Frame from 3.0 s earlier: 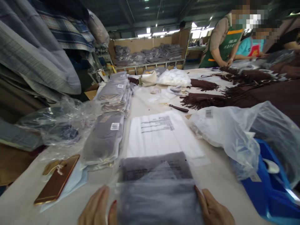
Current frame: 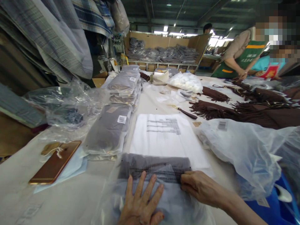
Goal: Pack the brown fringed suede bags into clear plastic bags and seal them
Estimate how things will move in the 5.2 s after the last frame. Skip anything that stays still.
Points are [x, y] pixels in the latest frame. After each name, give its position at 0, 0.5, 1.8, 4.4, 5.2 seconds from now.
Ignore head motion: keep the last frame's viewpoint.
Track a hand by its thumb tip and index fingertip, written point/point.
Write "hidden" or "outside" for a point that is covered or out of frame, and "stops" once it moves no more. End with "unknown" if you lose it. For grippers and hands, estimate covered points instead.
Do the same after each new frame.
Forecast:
right hand: [183, 185]/[188, 193] [188, 181]/[192, 187] [189, 191]/[194, 191] unknown

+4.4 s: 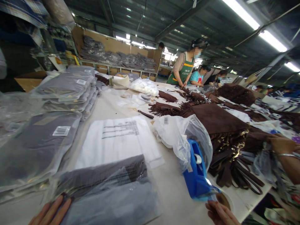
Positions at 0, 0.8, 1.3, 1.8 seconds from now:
clear plastic bag with printed warning: hidden [103, 195] [86, 202] [94, 199]
brown fringed suede bag: hidden [103, 193] [86, 200] [95, 197]
piece of clear tape: hidden hidden [61, 204] [64, 197]

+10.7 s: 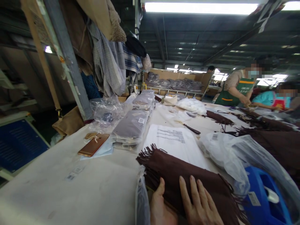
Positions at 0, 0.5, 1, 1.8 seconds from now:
brown fringed suede bag: [187, 182] [185, 189] [180, 186] [175, 180]
right hand: [192, 201]/[180, 179] [184, 205]/[171, 186] [192, 200]/[172, 181] [204, 188]/[182, 175]

